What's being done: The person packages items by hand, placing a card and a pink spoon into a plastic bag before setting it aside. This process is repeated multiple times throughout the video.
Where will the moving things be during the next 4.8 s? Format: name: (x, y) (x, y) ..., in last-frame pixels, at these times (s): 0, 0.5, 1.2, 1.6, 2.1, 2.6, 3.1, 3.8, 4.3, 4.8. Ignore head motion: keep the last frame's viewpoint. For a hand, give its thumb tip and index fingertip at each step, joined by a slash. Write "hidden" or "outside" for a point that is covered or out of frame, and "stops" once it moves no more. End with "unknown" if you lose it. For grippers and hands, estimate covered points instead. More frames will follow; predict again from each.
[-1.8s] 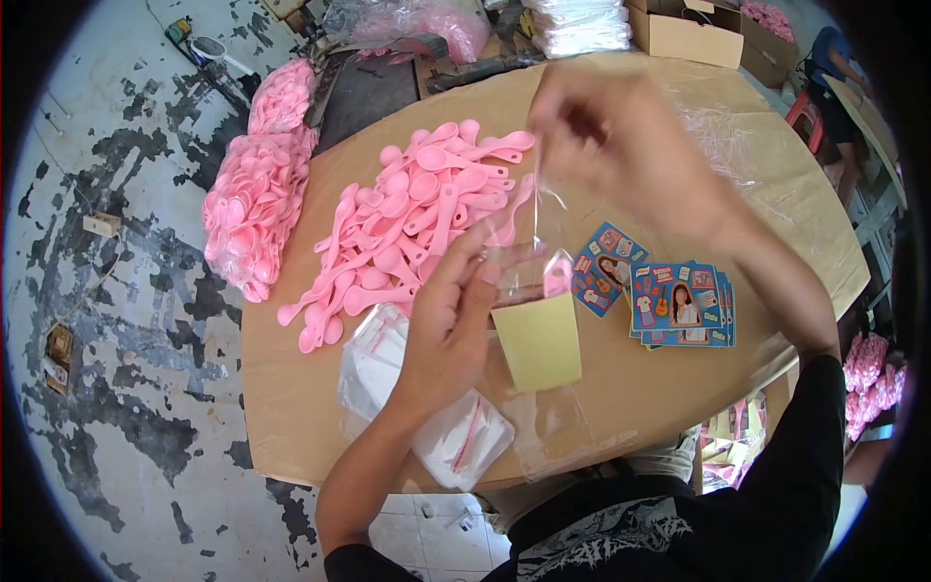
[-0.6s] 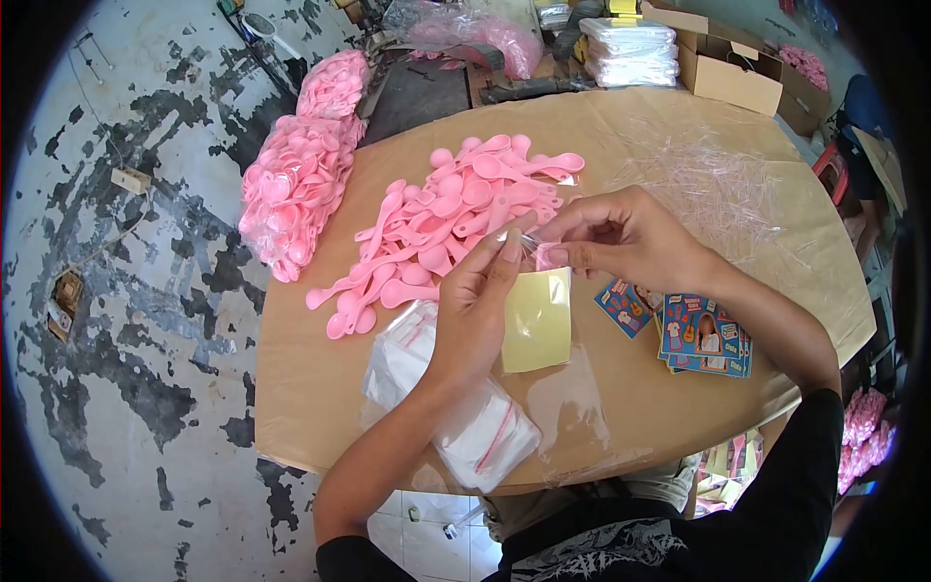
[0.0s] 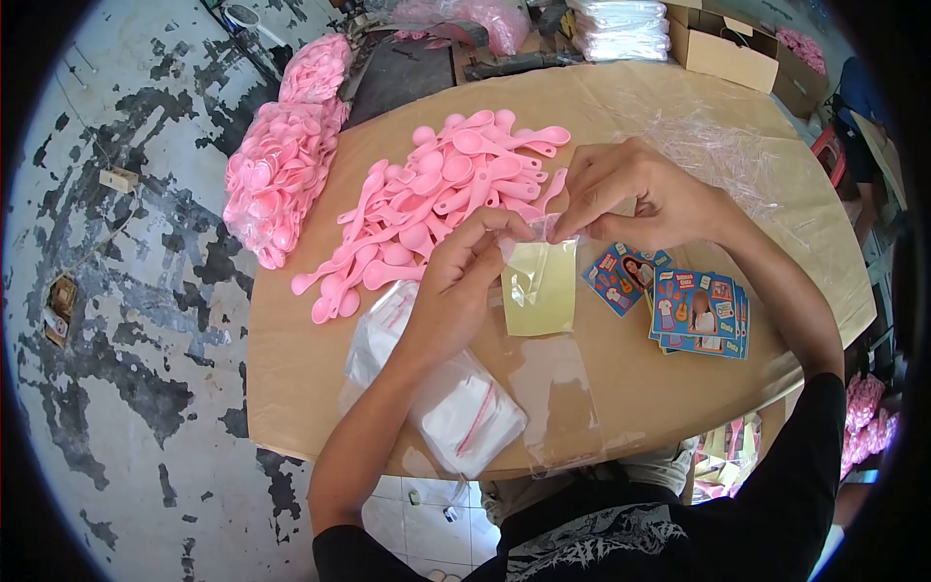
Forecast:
clear bag packed with card and pink spoon: (540, 279) (534, 284) (707, 323) hidden hidden hidden hidden hidden hidden hidden
clear plastic bag: (556, 396) (556, 396) (556, 396) (565, 386) (597, 265) (512, 204) (444, 256) (441, 251) (513, 252) (568, 260)
blue picture card with yellow back: (695, 307) (695, 307) (695, 307) (695, 307) (695, 307) (676, 272) (580, 220) (566, 219) (539, 244) (486, 263)
left hand: (510, 238)/(529, 232) (495, 235)/(520, 232) (512, 235)/(514, 209) (543, 316)/(530, 300) (547, 246)/(560, 224) (487, 217)/(503, 206) (488, 207)/(493, 202) (484, 213)/(485, 191) (511, 267)/(488, 226) (510, 270)/(489, 208)
right hand: (589, 230)/(560, 236) (594, 234)/(559, 249) (726, 295)/(692, 240) (624, 343)/(626, 296) (599, 290)/(597, 292) (687, 262)/(686, 250) (596, 203)/(585, 200) (590, 212)/(578, 207) (577, 250)/(559, 237) (550, 256)/(548, 243)

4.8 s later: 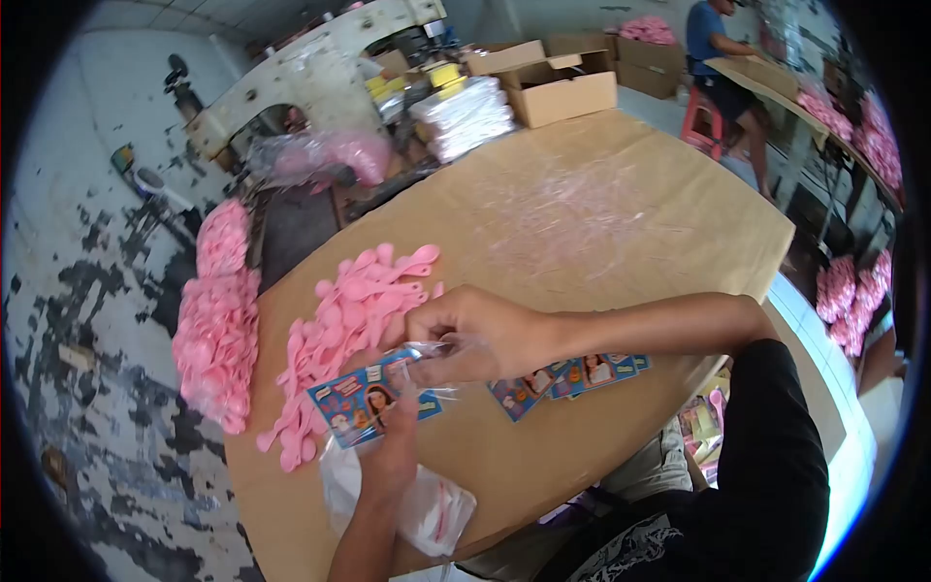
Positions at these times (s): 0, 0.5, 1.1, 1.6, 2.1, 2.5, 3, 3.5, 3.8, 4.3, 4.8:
clear plastic bag: (390, 390) (315, 370) (344, 362) (319, 366) (313, 375) (323, 370) (422, 293) (429, 371) (444, 387) (410, 385) (430, 404)
blue picture card with yellow back: (374, 396) (297, 389) (326, 380) (312, 379) (317, 378) (328, 379) (426, 317) (435, 389) (455, 400) (445, 413) (454, 433)
pink plastic spoon: hidden hidden hidden (438, 281) (381, 317) (389, 324) (442, 282) (433, 324) (429, 346) (423, 376) (441, 391)
left hand: (394, 394)/(367, 353) (301, 368)/(288, 340) (348, 357)/(326, 333) (320, 357)/(306, 336) (320, 360)/(304, 332) (348, 363)/(337, 338) (358, 354)/(344, 328) (469, 403)/(437, 357) (454, 395)/(447, 364) (372, 358)/(386, 330) (400, 367)/(397, 336)
right hand: (407, 379)/(409, 368) (422, 310)/(416, 300) (455, 316)/(439, 306) (452, 283)/(448, 281) (390, 318)/(386, 308) (406, 325)/(399, 322) (450, 267)/(463, 283) (404, 348)/(423, 354) (391, 329)/(366, 302) (401, 334)/(386, 312) (405, 346)/(396, 328)

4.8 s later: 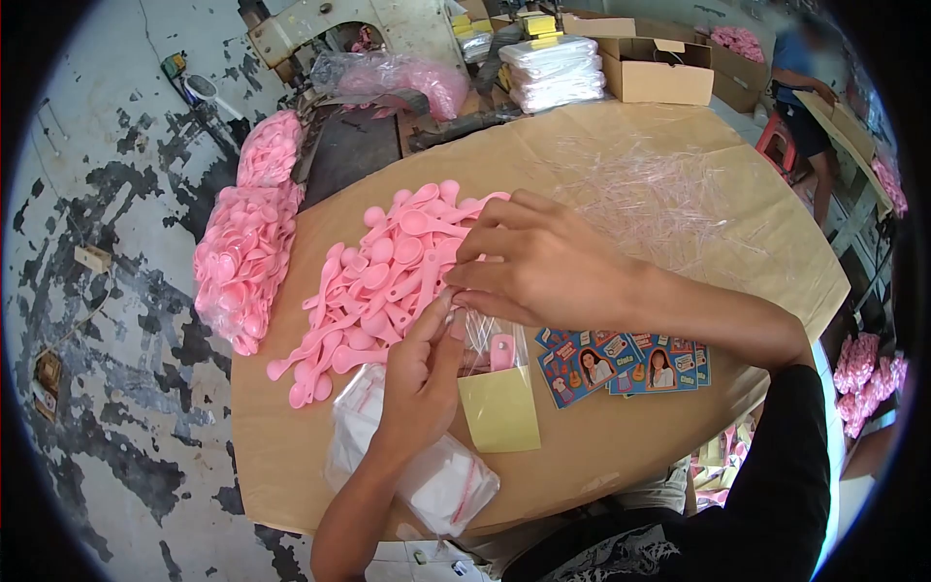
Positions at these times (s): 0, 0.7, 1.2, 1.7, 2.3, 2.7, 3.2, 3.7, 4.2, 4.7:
clear plastic bag: (495, 378) (478, 352) (479, 335) (479, 336) (484, 339) (489, 348) (484, 338) hidden hidden hidden
blue picture card with yellow back: (499, 409) (492, 381) (492, 364) (489, 359) (489, 349) (491, 358) (487, 351) hidden hidden hidden
pink plastic spoon: (502, 361) (471, 333) (478, 312) (475, 313) (473, 309) (479, 309) (482, 295) hidden hidden hidden
clear plastic bag: hidden hidden hidden hidden hidden hidden hidden hidden (398, 474) (455, 286)
left hand: (461, 324)/(461, 286) (421, 304)/(431, 272) (433, 306)/(450, 292) (419, 296)/(449, 277) (437, 309)/(453, 286) (445, 326)/(456, 317) (424, 302)/(414, 277) (324, 280)/(346, 272) (243, 275)/(262, 255) (499, 311)/(527, 289)
right hand: (474, 302)/(468, 278) (575, 115)/(556, 119) (555, 176)/(562, 170) (485, 308)/(467, 295) (505, 285)/(473, 288) (527, 292)/(502, 311) (489, 304)/(469, 286) (517, 473)/(525, 443) (427, 477)/(437, 455) (532, 328)/(539, 315)

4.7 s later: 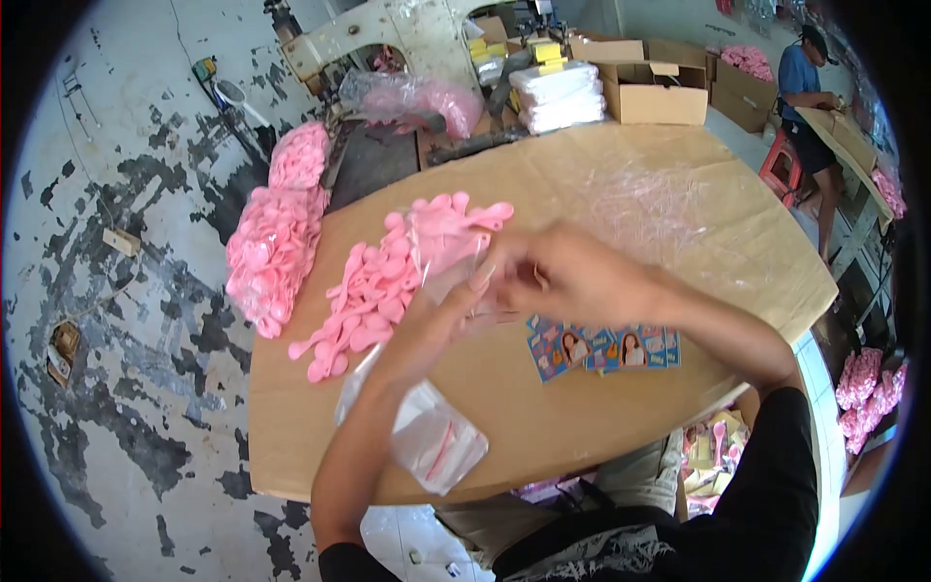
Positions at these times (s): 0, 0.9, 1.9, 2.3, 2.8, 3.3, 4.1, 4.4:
clear plastic bag: (454, 262) (386, 276) (410, 268) (400, 292) (370, 275) (356, 271) (339, 269) (351, 273)
blue picture card with yellow back: hidden (514, 265) (419, 271) (368, 299) (334, 282) (318, 281) (310, 280) (322, 283)
pink plastic spoon: hidden hidden hidden hidden hidden (449, 281) (430, 231) (422, 240)
left hand: (485, 281)/(511, 271) (419, 264)/(439, 256) (468, 295)/(455, 246) (405, 291)/(379, 235) (375, 265)/(356, 235) (346, 260)/(331, 232) (319, 261)/(317, 231) (331, 261)/(332, 237)
right hand: (508, 293)/(514, 284) (537, 256)/(539, 260) (445, 286)/(436, 281) (425, 285)/(429, 286) (455, 273)/(442, 255) (476, 271)/(460, 259) (455, 233)/(454, 235) (457, 243)/(445, 240)

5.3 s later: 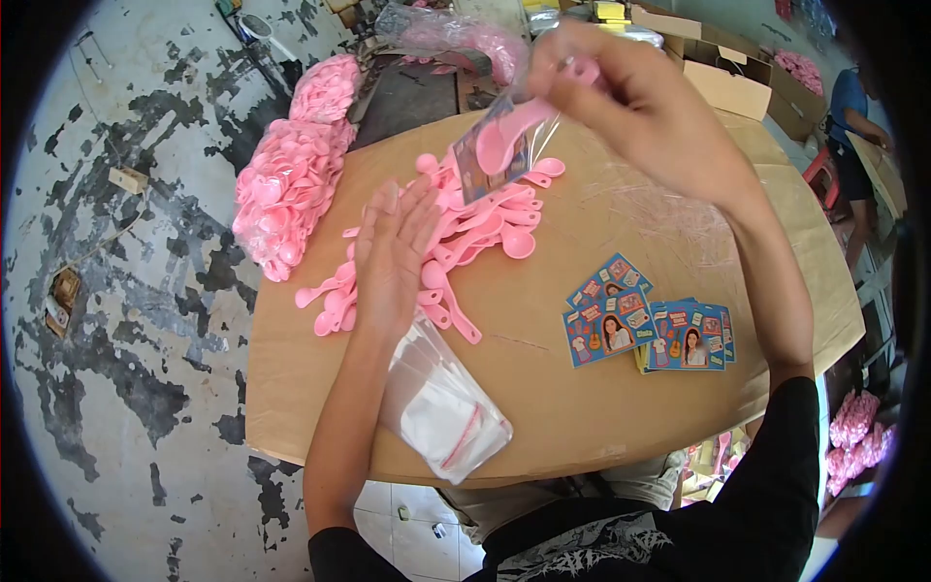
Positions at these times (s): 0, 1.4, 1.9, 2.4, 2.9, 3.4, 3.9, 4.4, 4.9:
clear plastic bag: (506, 138) (513, 314) (511, 287) (496, 294) (495, 292) (499, 290) (500, 268) (507, 280) (506, 276)
blue picture card with yellow back: (492, 157) (514, 347) (521, 324) (497, 331) (497, 328) (502, 317) (510, 299) (510, 290) (508, 288)
pink plastic spoon: (524, 119) (534, 293) (525, 262) (508, 270) (513, 268) (516, 262) (503, 239) (506, 239) (517, 235)
left hand: (393, 199)/(400, 180) (482, 261)/(494, 242) (440, 229)/(472, 206) (458, 228)/(487, 218) (455, 226)/(481, 216) (459, 223)/(492, 218) (448, 221)/(478, 212) (465, 249)/(487, 236) (486, 268)/(468, 259)
right hand: (545, 87)/(543, 99) (508, 224)/(495, 206) (609, 103)/(603, 110) (533, 207)/(512, 186) (634, 197)/(624, 195) (513, 242)/(488, 206) (512, 228)/(495, 223) (546, 227)/(524, 235) (540, 216)/(510, 209)

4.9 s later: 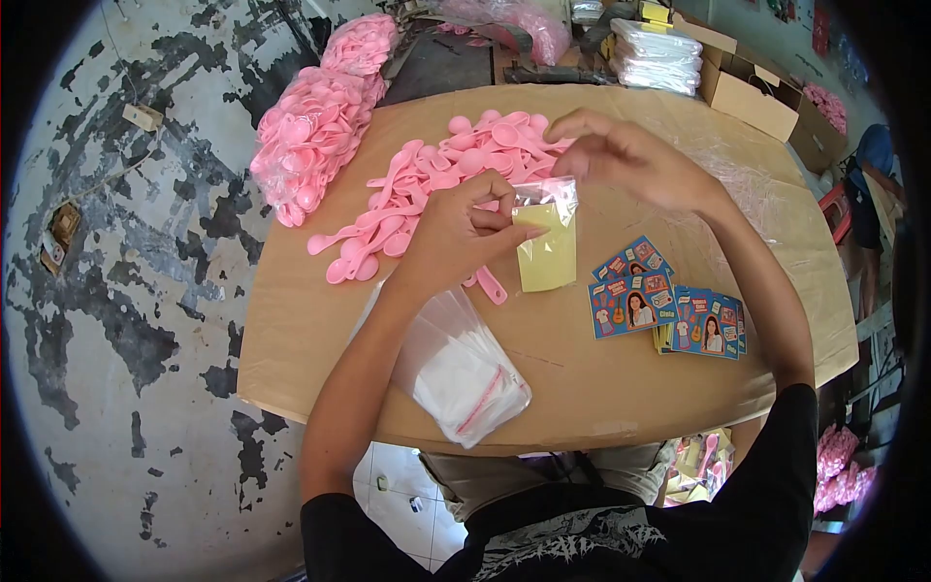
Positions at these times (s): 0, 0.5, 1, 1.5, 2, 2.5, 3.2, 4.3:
clear plastic bag: hidden hidden (444, 349) (518, 325) (505, 197) (472, 176) (514, 213) (423, 167)
blue picture card with yellow back: (631, 303) (631, 303) (631, 303) (631, 303) (631, 303) (592, 210) (539, 207) (372, 164)
left hand: (526, 225)/(509, 213) (362, 120)/(415, 140) (423, 401)/(420, 384) (434, 409)/(437, 391) (501, 165)/(518, 153) (473, 159)/(485, 153) (552, 214)/(555, 204) (413, 150)/(398, 110)
right hand: (586, 181)/(559, 170) (725, 356)/(711, 332) (482, 357)/(502, 342) (533, 292)/(525, 292) (626, 263)/(614, 241) (615, 198)/(606, 203) (579, 219)/(567, 219) (545, 240)/(544, 224)

